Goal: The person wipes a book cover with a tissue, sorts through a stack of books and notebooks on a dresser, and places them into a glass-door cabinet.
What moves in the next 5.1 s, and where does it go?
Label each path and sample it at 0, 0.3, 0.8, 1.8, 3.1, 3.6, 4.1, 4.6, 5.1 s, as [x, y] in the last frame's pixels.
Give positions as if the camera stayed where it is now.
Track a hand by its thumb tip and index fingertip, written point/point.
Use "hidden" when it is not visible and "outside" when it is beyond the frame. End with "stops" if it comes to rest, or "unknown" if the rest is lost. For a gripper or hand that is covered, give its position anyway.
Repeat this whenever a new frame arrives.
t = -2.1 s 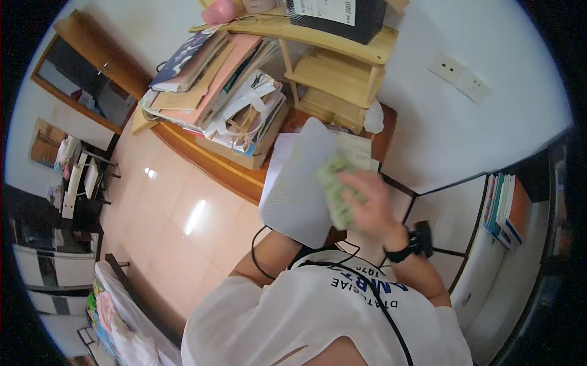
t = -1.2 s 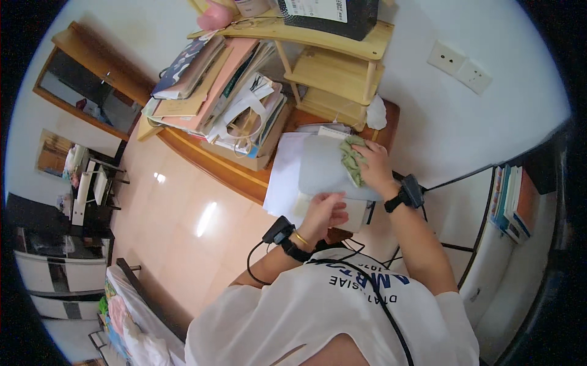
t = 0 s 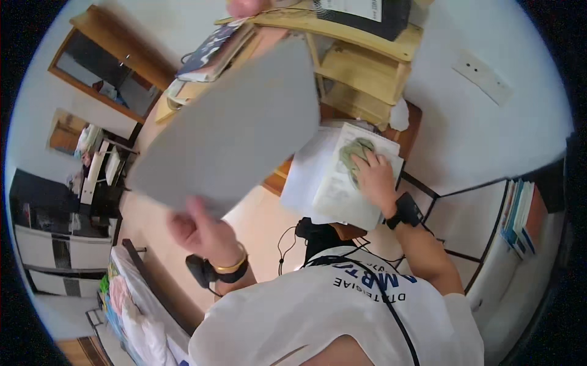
grey and black mouse pad: [231, 128] [114, 191] [142, 150] [206, 60] stops
green cloth: [356, 157] [365, 161] [367, 163] [360, 149] [357, 158] stops
white spiral notebook: [356, 178] [356, 178] [356, 178] [359, 174] [426, 171] [512, 236] [533, 211] [537, 214] [533, 212]
left hand: [194, 195]/[185, 192] [135, 228]/[133, 229] [154, 190]/[141, 184] [341, 180]/[322, 168] [386, 162]/[391, 153] [482, 219]/[482, 208] [473, 202]/[471, 197] [365, 140]/[362, 135] [311, 171]/[293, 158]
right hand: [356, 171]/[354, 154] [369, 170]/[363, 153] [371, 173]/[365, 155] [365, 165]/[362, 149] [453, 177]/[435, 168] [505, 254]/[510, 248] [530, 222]/[526, 221] [526, 229]/[521, 230] [388, 194]/[387, 198]

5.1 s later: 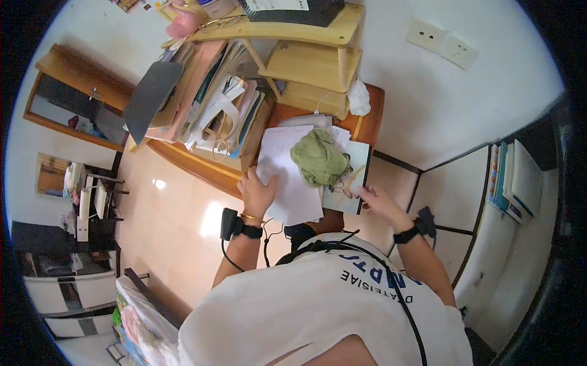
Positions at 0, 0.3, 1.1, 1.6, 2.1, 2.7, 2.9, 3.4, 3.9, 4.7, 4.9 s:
photo album with black spine: [348, 178] [346, 178] [406, 173] [436, 200] [403, 205] [394, 209] [395, 207] [391, 191] [380, 187] [434, 177] [487, 173]
yellow and pink paperback: hidden hidden hidden [480, 207] [458, 225] [440, 223] [446, 222] [462, 221] [418, 211] [469, 208] [509, 205]
left hand: [275, 178]/[256, 168] [307, 194]/[290, 168] [359, 171]/[355, 159] [441, 173]/[451, 193] [431, 195]/[440, 210] [417, 191]/[429, 202] [416, 193]/[428, 205] [404, 190]/[417, 202] [412, 193]/[426, 207] [454, 186]/[460, 202] [472, 169]/[481, 186]
right hand: [357, 187]/[359, 191] [344, 192]/[347, 190] [412, 200]/[423, 203] [455, 229]/[461, 227] [459, 241]/[461, 233] [442, 243]/[435, 231] [453, 239]/[448, 227] [457, 240]/[459, 226] [415, 229]/[420, 219] [462, 227]/[462, 213] [491, 221]/[491, 215]

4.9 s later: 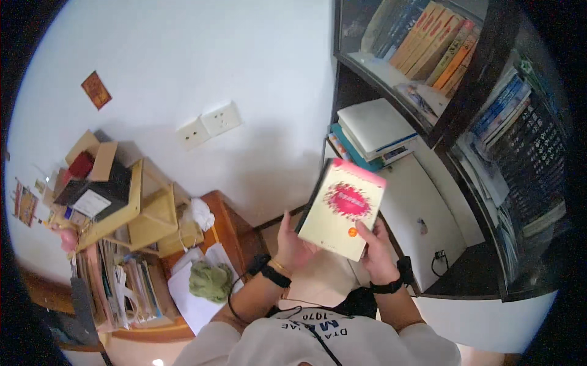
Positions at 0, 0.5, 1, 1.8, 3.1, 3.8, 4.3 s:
green cloth: [211, 280] [211, 280] [211, 280] [211, 280] [185, 262] [159, 298] [159, 298]
photo album with black spine: [314, 194] [366, 120] [379, 117] [389, 116] [355, 159] stops
yellow and pink paperback: [344, 209] [391, 127] [394, 110] [399, 107] [368, 151] stops
stack of white paper sheets: [196, 298] [196, 298] [196, 298] [196, 298] [208, 306] [213, 310] [198, 309]
small white paper sheet: hidden hidden hidden hidden hidden [216, 309] [226, 257]
left hand: [297, 208]/[323, 205] [377, 138]/[378, 140] [404, 129]/[398, 123] [397, 157]/[391, 155] [199, 327]/[191, 333] [198, 337]/[200, 337] [196, 340]/[198, 337]
right hand: [358, 220]/[358, 211] [407, 132]/[402, 130] [417, 126]/[413, 121] [415, 132]/[417, 133] [207, 260]/[202, 246] [226, 309]/[230, 308] [236, 271]/[237, 271]

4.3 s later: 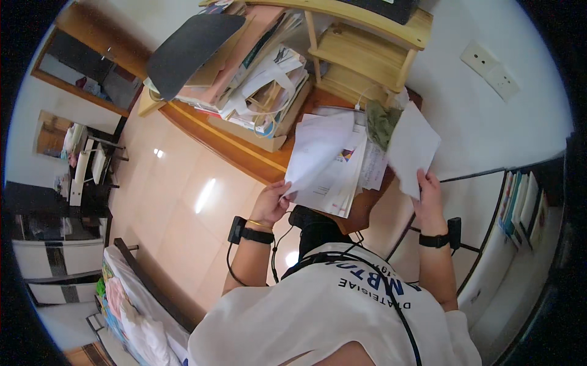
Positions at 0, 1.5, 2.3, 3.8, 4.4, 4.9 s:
stack of white paper sheets: [318, 156] [308, 186] [304, 189] [334, 156] stops
small white paper sheet: [413, 149] [304, 184] [300, 191] [340, 186] hidden hidden
white math textbook with colorful stripes: [338, 178] [338, 178] [342, 162] [371, 138] [344, 183] [341, 185]
left hand: [285, 181]/[291, 180] [284, 196]/[283, 185] [282, 199]/[281, 191] [311, 151]/[320, 152] [322, 194]/[323, 175] [316, 199]/[322, 176]
right hand: [417, 170]/[414, 169] [350, 136]/[356, 124] [335, 136]/[354, 120] [414, 161]/[420, 159] [390, 175]/[388, 180] [395, 135]/[368, 137]

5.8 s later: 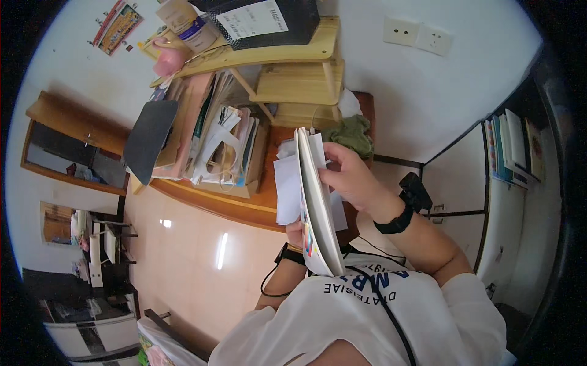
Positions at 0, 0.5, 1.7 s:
white math textbook with colorful stripes: [316, 201] [292, 207] [391, 178]
left hand: [300, 218]/[307, 190] [306, 208]/[311, 181] [357, 195]/[353, 161]
right hand: [313, 169]/[305, 152] [301, 172]/[308, 157] [438, 152]/[427, 144]

